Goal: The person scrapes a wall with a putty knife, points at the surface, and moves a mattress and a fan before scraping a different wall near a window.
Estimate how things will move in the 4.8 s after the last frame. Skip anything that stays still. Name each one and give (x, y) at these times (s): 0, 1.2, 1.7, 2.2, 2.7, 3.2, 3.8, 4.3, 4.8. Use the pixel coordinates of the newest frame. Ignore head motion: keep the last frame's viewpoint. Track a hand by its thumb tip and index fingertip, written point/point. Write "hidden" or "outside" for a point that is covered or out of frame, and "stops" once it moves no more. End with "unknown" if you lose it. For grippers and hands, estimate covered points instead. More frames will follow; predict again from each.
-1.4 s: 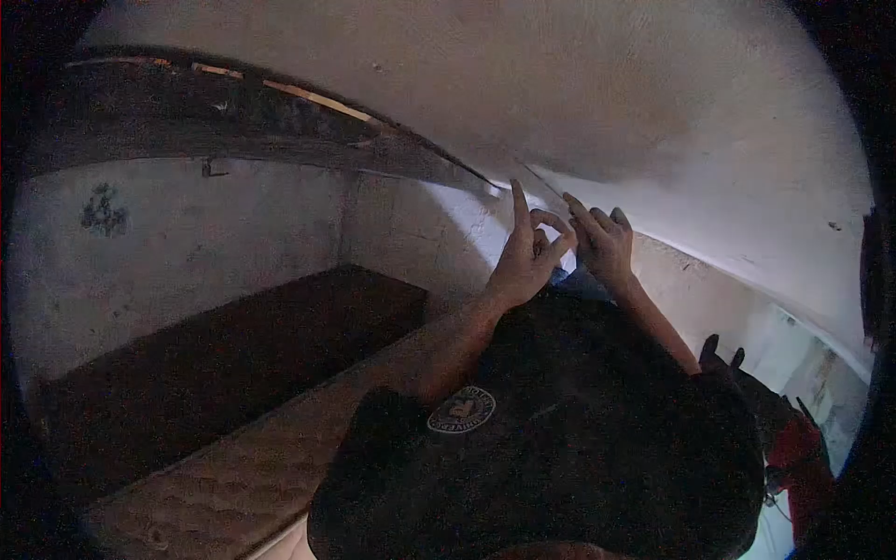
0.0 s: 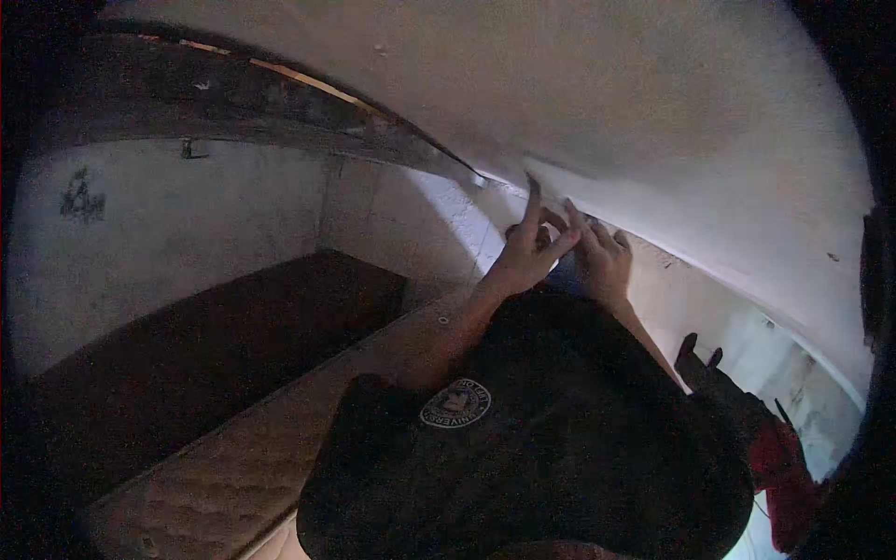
wide putty knife with yellow wooden handle: (554, 195) (541, 170) (542, 173) (548, 176) (528, 203) (554, 245) (758, 367) (739, 462) (655, 270)
small narrow brown scraper: hidden hidden hidden hidden (512, 275) (531, 301) (666, 392) (632, 391) (575, 308)
left hand: (572, 238)/(532, 180) (570, 242)/(520, 165) (571, 248)/(536, 181) (567, 248)/(543, 185) (510, 209)/(512, 227) (487, 262)/(536, 250) (684, 335)/(709, 353) (641, 325)/(629, 357) (586, 300)/(585, 310)
right hand: (578, 242)/(572, 206) (577, 227)/(567, 193) (578, 233)/(568, 201) (581, 240)/(585, 202) (544, 266)/(556, 272) (546, 324)/(571, 331) (710, 400)/(704, 406) (708, 451)/(698, 433) (629, 338)/(634, 332)

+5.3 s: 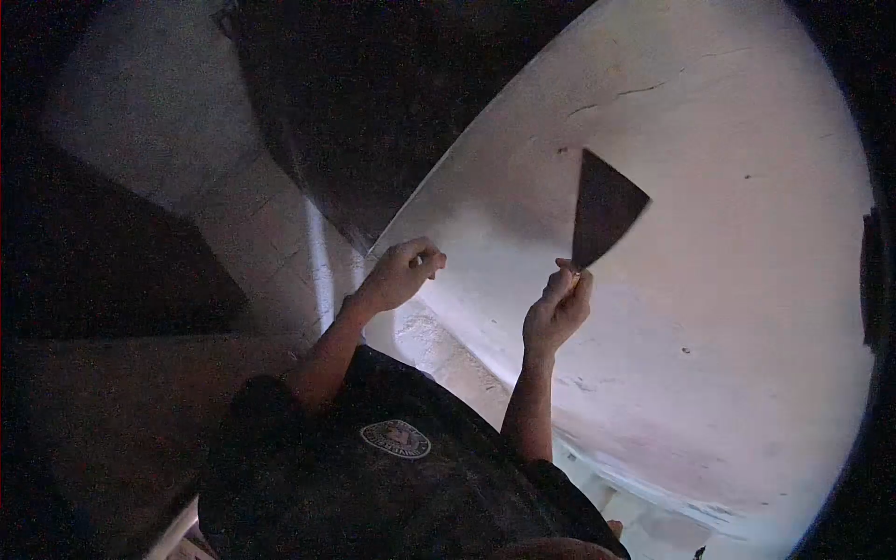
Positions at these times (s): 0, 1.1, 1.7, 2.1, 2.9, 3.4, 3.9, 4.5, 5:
wide putty knife with yellow wooden handle: (603, 217) (646, 251) (675, 198) (678, 194) (667, 182) (674, 173) (670, 170) (693, 178) (680, 186)
small narrow brown scraper: hidden hidden hidden hidden (682, 239) (690, 239) (680, 248) (700, 267) (691, 251)
left hand: (441, 261)/(437, 265) (430, 237)/(427, 244) (631, 226)/(625, 224) (689, 194)/(678, 201) (673, 170)/(670, 208) (688, 168)/(672, 204) (678, 164)/(657, 187) (700, 182)/(684, 226) (689, 182)/(678, 215)
right hand: (567, 271)/(560, 267) (616, 307)/(610, 282) (650, 278)/(646, 233) (622, 283)/(660, 246) (612, 271)/(647, 241) (629, 262)/(658, 233) (632, 265)/(657, 231) (648, 287)/(668, 246) (634, 283)/(676, 249)

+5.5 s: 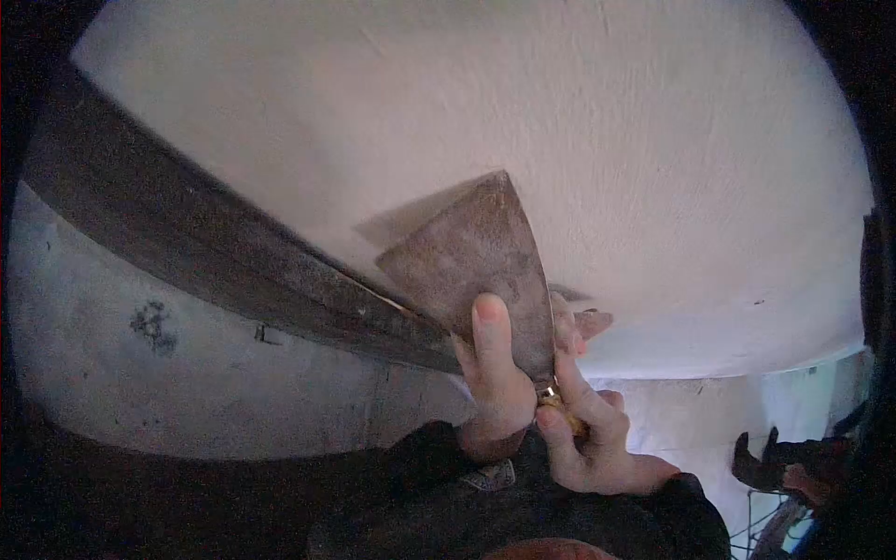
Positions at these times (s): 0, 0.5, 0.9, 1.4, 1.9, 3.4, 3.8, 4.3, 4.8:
wide putty knife with yellow wooden handle: (491, 280) (480, 275) (485, 283) (465, 285) (432, 267) (423, 251) (467, 268) (458, 269) (451, 267)
small narrow brown scraper: (591, 323) (584, 330) (585, 335) (563, 339) (534, 325) (534, 327) (544, 333) (555, 338) (542, 322)
left hand: (466, 312)/(550, 304) (463, 293)/(535, 281) (473, 304)/(534, 296) (450, 296)/(508, 292) (428, 284)/(499, 291) (382, 274)/(482, 288) (458, 280)/(531, 305) (446, 296)/(512, 295) (448, 305)/(500, 298)
right hand: (542, 415)/(551, 342) (538, 410)/(553, 331) (541, 422)/(554, 346) (524, 414)/(536, 336) (497, 407)/(511, 321) (495, 409)/(502, 325) (531, 406)/(535, 329) (522, 410)/(529, 335) (506, 405)/(515, 330)

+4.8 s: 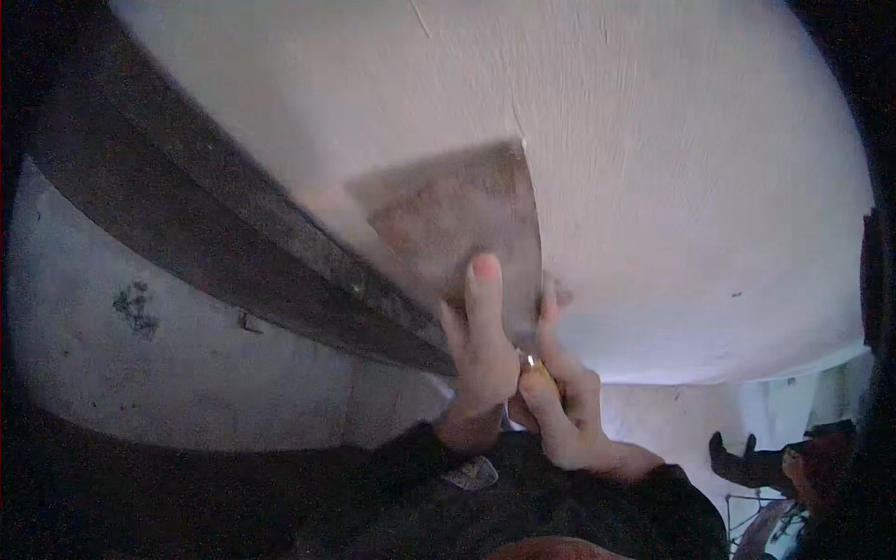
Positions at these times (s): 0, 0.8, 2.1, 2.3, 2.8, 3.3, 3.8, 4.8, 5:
wide putty knife with yellow wooden handle: (477, 246) (491, 249) (548, 229) (541, 237) (544, 251) (546, 258) (528, 232) (550, 224) (561, 241)
left hand: (482, 277)/(521, 277) (482, 254)/(524, 263) (557, 239)/(585, 279) (552, 242)/(581, 272) (553, 247)/(589, 242) (562, 260)/(595, 237) (542, 235)/(578, 211) (565, 221)/(619, 200) (578, 239)/(628, 216)
right hand: (524, 379)/(529, 310) (520, 369)/(547, 305) (542, 363)/(582, 308) (536, 370)/(583, 315) (544, 366)/(581, 313) (551, 366)/(586, 318) (541, 359)/(579, 304) (570, 353)/(600, 294) (572, 367)/(603, 310)

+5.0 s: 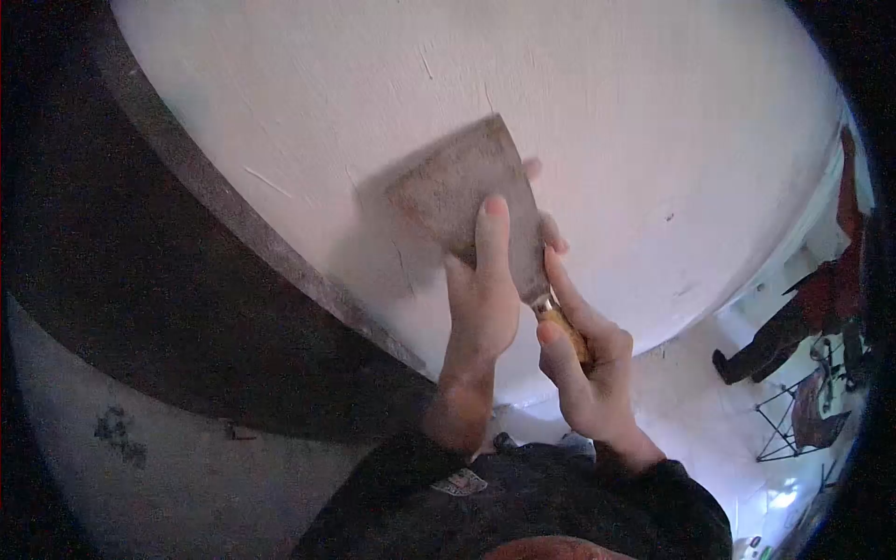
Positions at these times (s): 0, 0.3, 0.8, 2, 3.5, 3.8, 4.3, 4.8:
wide putty knife with yellow wooden handle: (479, 204) (487, 203) (469, 204) (490, 237) (541, 312) (513, 265) (474, 212) (485, 248)
left hand: (490, 182)/(529, 160) (499, 184)/(537, 163) (480, 196)/(524, 174) (500, 217)/(543, 202) (545, 292)/(548, 273) (497, 242)/(522, 227) (486, 195)/(504, 182) (489, 233)/(523, 222)
right hand: (544, 324)/(547, 259) (550, 325)/(556, 258) (542, 333)/(545, 265) (545, 335)/(552, 271) (614, 394)/(592, 361) (585, 364)/(572, 308) (530, 338)/(533, 277) (530, 363)/(530, 310)

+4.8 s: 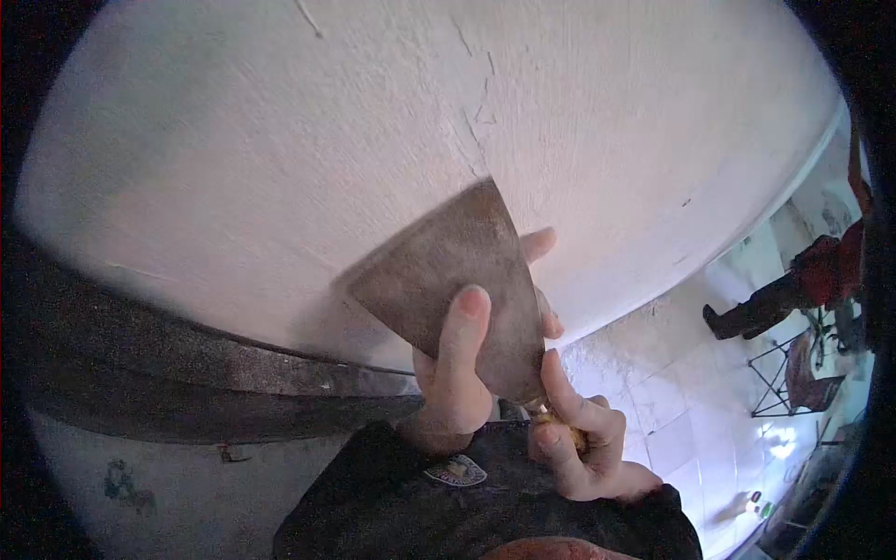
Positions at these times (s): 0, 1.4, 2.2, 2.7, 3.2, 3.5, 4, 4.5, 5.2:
wide putty knife with yellow wooden handle: (470, 288) (452, 268) (454, 272) (454, 266) (454, 253) (480, 254) (480, 257) (479, 254) (470, 254)
small narrow brown scraper: hidden hidden hidden (559, 332) (576, 334) hidden hidden hidden (584, 298)
left hand: (477, 283)/(524, 250) (443, 257)/(524, 230) (445, 259)/(522, 225) (454, 266)/(530, 236) (445, 243)/(546, 215) (484, 243)/(561, 206) (478, 252)/(553, 211) (486, 242)/(556, 201) (441, 256)/(501, 201)
right hand: (535, 427)/(533, 360) (522, 412)/(517, 334) (537, 419)/(538, 332) (525, 424)/(525, 334) (544, 413)/(553, 302) (570, 403)/(575, 294) (560, 394)/(560, 286) (569, 415)/(555, 315) (563, 407)/(572, 280)

